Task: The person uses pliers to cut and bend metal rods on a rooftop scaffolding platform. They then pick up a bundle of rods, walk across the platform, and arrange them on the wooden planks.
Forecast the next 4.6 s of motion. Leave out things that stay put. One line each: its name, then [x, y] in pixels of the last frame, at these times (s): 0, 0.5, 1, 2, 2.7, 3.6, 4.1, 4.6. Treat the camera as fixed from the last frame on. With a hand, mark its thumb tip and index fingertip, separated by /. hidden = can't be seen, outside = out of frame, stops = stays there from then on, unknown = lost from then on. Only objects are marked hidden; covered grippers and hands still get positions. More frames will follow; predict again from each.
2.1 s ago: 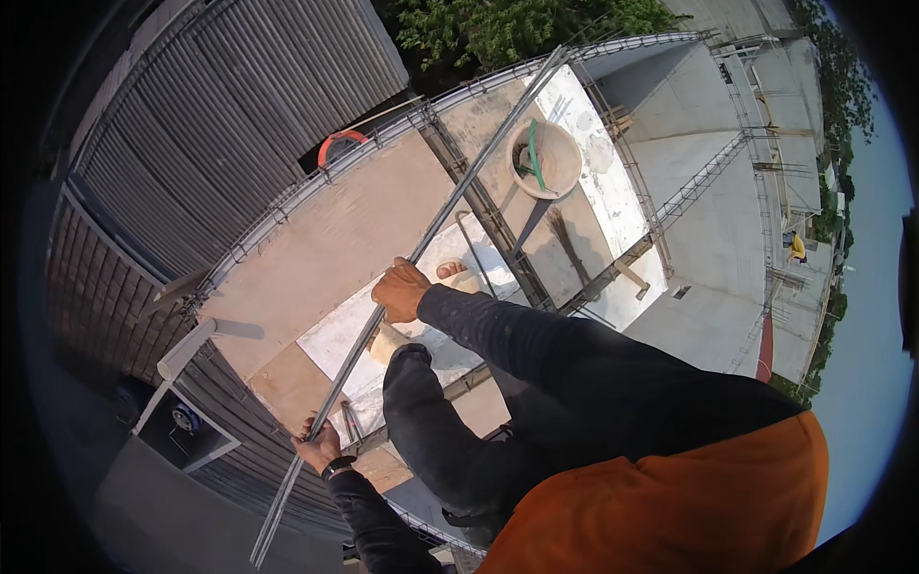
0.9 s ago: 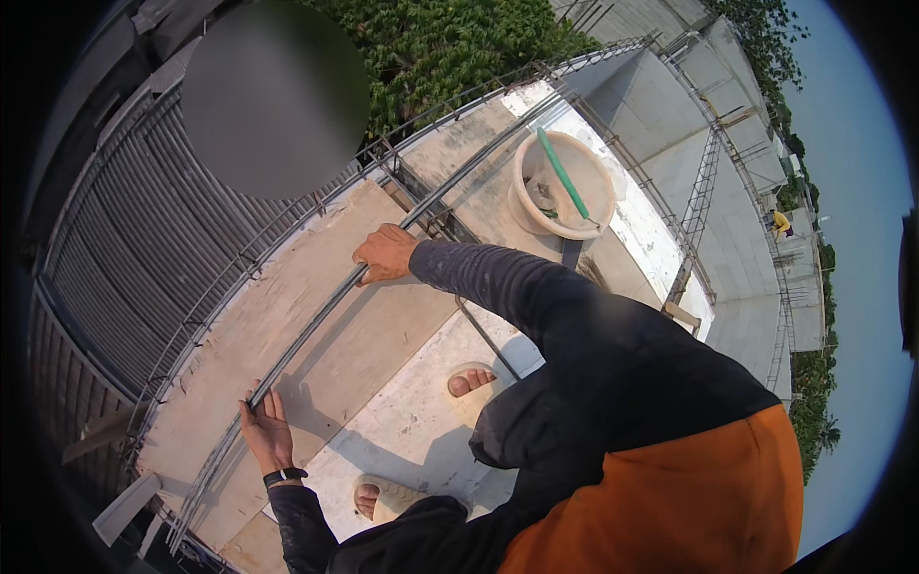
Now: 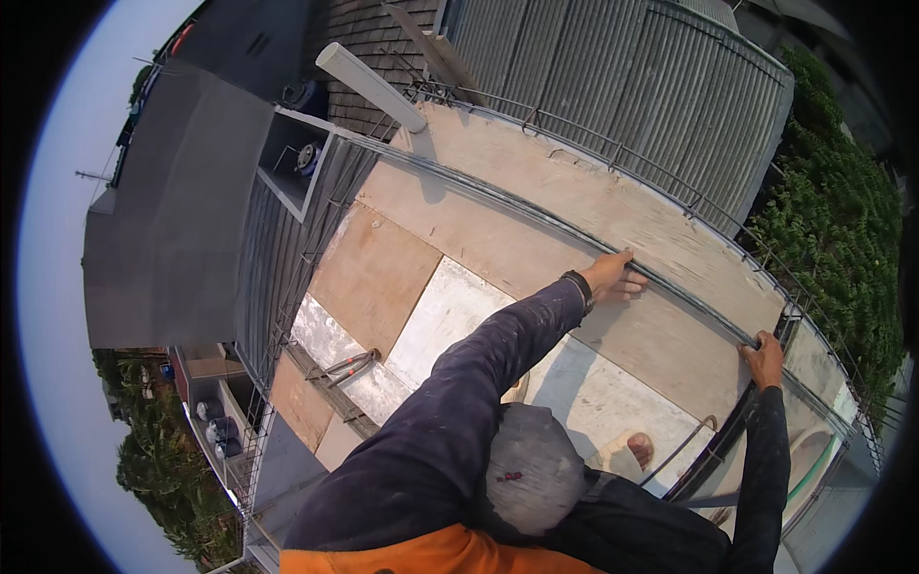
bundle of steel rods: [610, 253] [610, 258] [621, 272] stops
single steel rod: hidden hidden hidden [638, 238] [706, 297] [712, 304] [704, 296] [615, 246]
left hand: [629, 250]/[634, 264] [578, 247]/[572, 252] [550, 230]/[557, 220] [618, 230]/[623, 227] [528, 197]/[527, 193] [543, 199]/[542, 195] [563, 212]/[561, 207] [568, 223]/[568, 216]
right hand: [744, 349]/[758, 346] [744, 347]/[749, 342] [749, 346]/[754, 346] [804, 366]/[804, 369] [728, 312]/[726, 309] [738, 324]/[737, 322] [748, 329]/[750, 326] [749, 339]/[754, 336]

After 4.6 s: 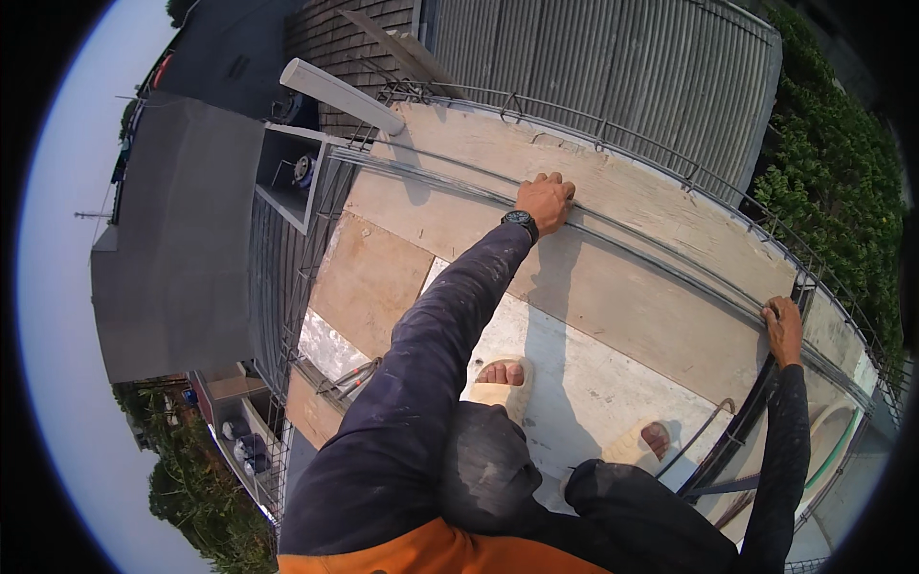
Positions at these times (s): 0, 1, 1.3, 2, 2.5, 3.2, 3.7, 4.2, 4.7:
single steel rod: [617, 224] [731, 277] [737, 278] [744, 286] [653, 223] stops
single steel rod: hidden hidden hidden hidden hidden hidden hidden [614, 271] [684, 321]
plastic bucket with green handle: [829, 445] [829, 445] [829, 445] [829, 445] [818, 455] [753, 555] [744, 558] [733, 561] [730, 563]
left hand: [566, 204]/[565, 197] [554, 188]/[552, 184] [559, 186]/[558, 181] [568, 189]/[568, 183] [593, 226]/[604, 210] [590, 227]/[597, 222] [595, 232]/[596, 220] [586, 264]/[584, 255] [547, 276]/[527, 269]
right hand: [766, 313]/[771, 309] [759, 300]/[761, 297] [763, 299]/[765, 296] [771, 313]/[777, 306] [829, 464]/[826, 470] [780, 545]/[776, 561] [762, 553]/outside outside [753, 567]/outside

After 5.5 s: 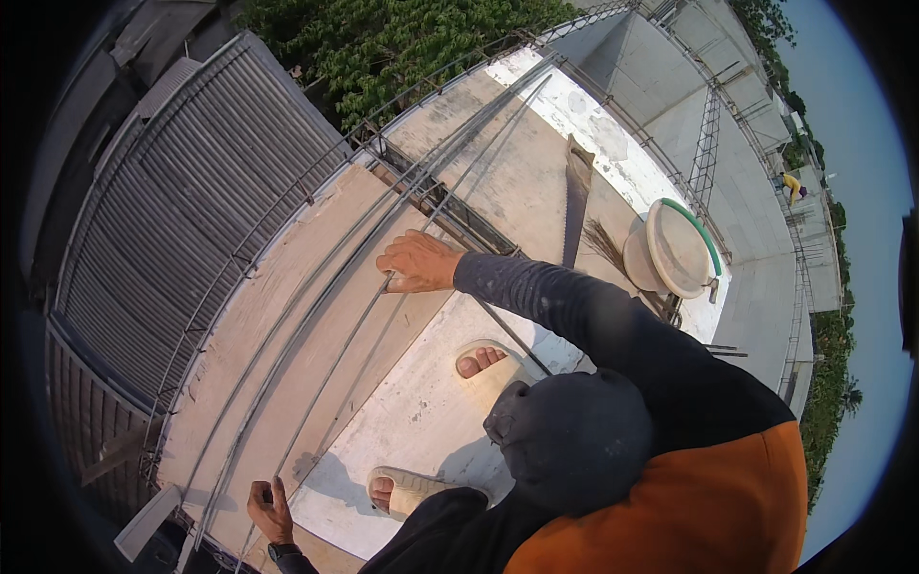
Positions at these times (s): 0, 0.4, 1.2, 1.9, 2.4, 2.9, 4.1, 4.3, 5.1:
single steel rod: [381, 291] [409, 268] [378, 311] [363, 368] [278, 393] [305, 430] [331, 425] [329, 423] [315, 408]
left hand: [274, 479]/[271, 495] [280, 446]/[275, 458] [295, 424]/[290, 426] [265, 530]/[259, 537] [250, 557]/[253, 572] outside [277, 538]/[276, 547] [271, 537]/[269, 545] [242, 530]/[240, 537]
right hand: [389, 292]/[392, 271] [420, 270]/[431, 249] [435, 249]/[439, 229] [410, 321]/[420, 298] [286, 390]/[299, 361] [313, 410]/[322, 386] [357, 372]/[362, 357] [352, 370]/[359, 356] [342, 357]/[351, 346]

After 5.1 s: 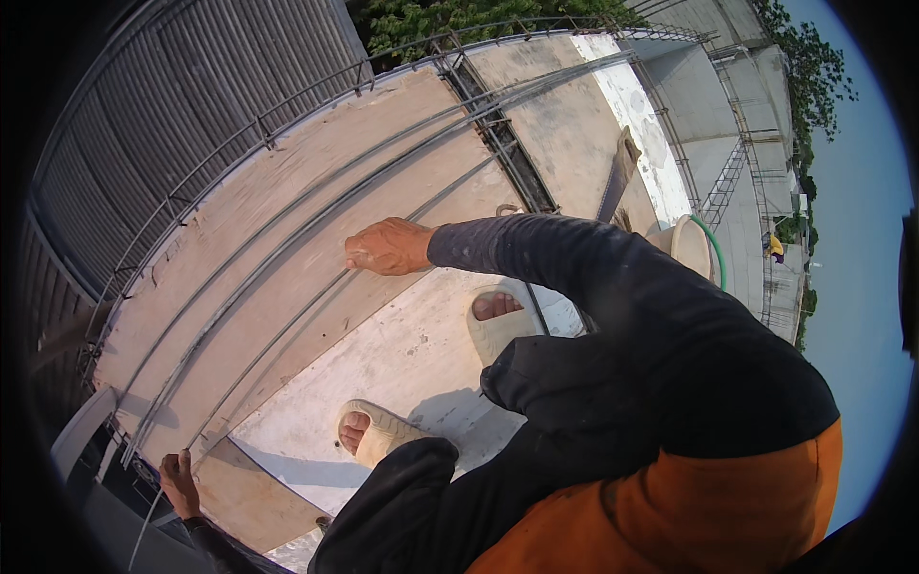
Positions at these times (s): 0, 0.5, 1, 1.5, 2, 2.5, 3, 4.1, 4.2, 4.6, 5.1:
single steel rod: [294, 321] [308, 302] [324, 280] [344, 263] [383, 232] [376, 244] [267, 337] [392, 231] [391, 231] [394, 229] [407, 220]
left hand: [181, 455]/[177, 463] [190, 433]/[186, 437] [206, 404]/[200, 408] [230, 372]/[221, 378] [241, 364]/[236, 369] [221, 390]/[217, 400] [241, 363]/[233, 367] [231, 382]/[229, 383] [231, 382]/[228, 383] [224, 384]/[222, 395] [228, 370]/[228, 378]
right hand: [350, 267]/[359, 258] [356, 260]/[364, 248] [401, 230]/[399, 217] [447, 169]/[451, 163] [542, 145]/[541, 131] [424, 204]/[414, 187] [405, 222]/[401, 208] [403, 224]/[402, 214] [403, 224]/[402, 215] [409, 224]/[406, 216] [424, 214]/[416, 209]

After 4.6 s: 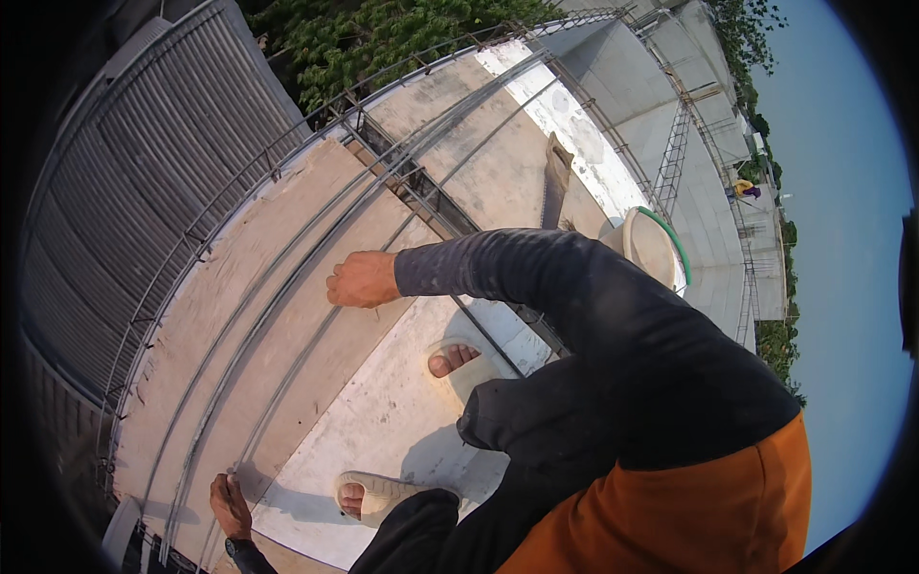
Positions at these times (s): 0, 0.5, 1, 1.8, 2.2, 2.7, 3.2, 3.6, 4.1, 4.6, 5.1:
single steel rod: [299, 234] [299, 234] [299, 234] [299, 234] [299, 234] [299, 234] [299, 234] [299, 234] [299, 234] [270, 271] [274, 255]
single steel rod: [342, 304] [352, 293] [357, 282] [296, 350] [287, 368] [285, 369] [265, 396] [264, 400] [288, 365] [322, 322] [322, 322]
left hand: [228, 476]/[230, 486] [229, 463]/[231, 469] [239, 445]/[240, 450] [269, 397]/[269, 403] [257, 421]/[248, 424] [261, 423]/[251, 423] [235, 454]/[229, 454] [233, 462]/[226, 461] [222, 472]/[215, 468] [184, 411]/[176, 406] [179, 417]/[175, 414]
right hand: [353, 299]/[348, 292] [365, 285]/[356, 282] [380, 271]/[368, 264] [399, 230]/[397, 221] [373, 272]/[368, 261] [386, 252]/[384, 242] [354, 291]/[350, 282] [343, 301]/[340, 291] [332, 321]/[328, 305] [288, 254]/[287, 241] [288, 247]/[292, 234]

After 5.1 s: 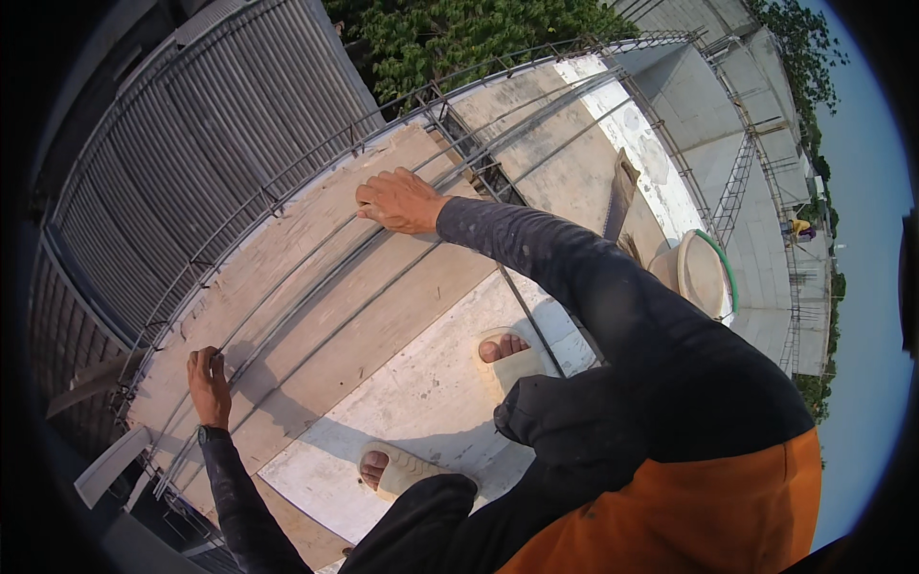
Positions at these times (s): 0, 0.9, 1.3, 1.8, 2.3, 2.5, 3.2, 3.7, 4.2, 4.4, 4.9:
single steel rod: [352, 218] [251, 300] [245, 344] [294, 317] [255, 388] [268, 349] [300, 268] [304, 268] [347, 221] [343, 232] [368, 215]
left hand: [218, 359]/[215, 355] [262, 297]/[258, 294] [244, 359]/[235, 357] [202, 490]/[200, 496] [200, 525]/[192, 524] [198, 494]/[195, 494] [193, 403]/[191, 403] [205, 377]/[204, 382] [233, 333]/[230, 337] [260, 305]/[255, 309] [206, 362]/[207, 365]
right hand: [364, 216]/[369, 205] [436, 152]/[446, 148] [355, 238]/[365, 230] [310, 308]/[321, 289] [261, 382]/[261, 375] [272, 349]/[272, 343] [310, 260]/[308, 256] [317, 261]/[314, 257] [376, 212]/[371, 206] [351, 235]/[345, 230] [379, 213]/[372, 212]

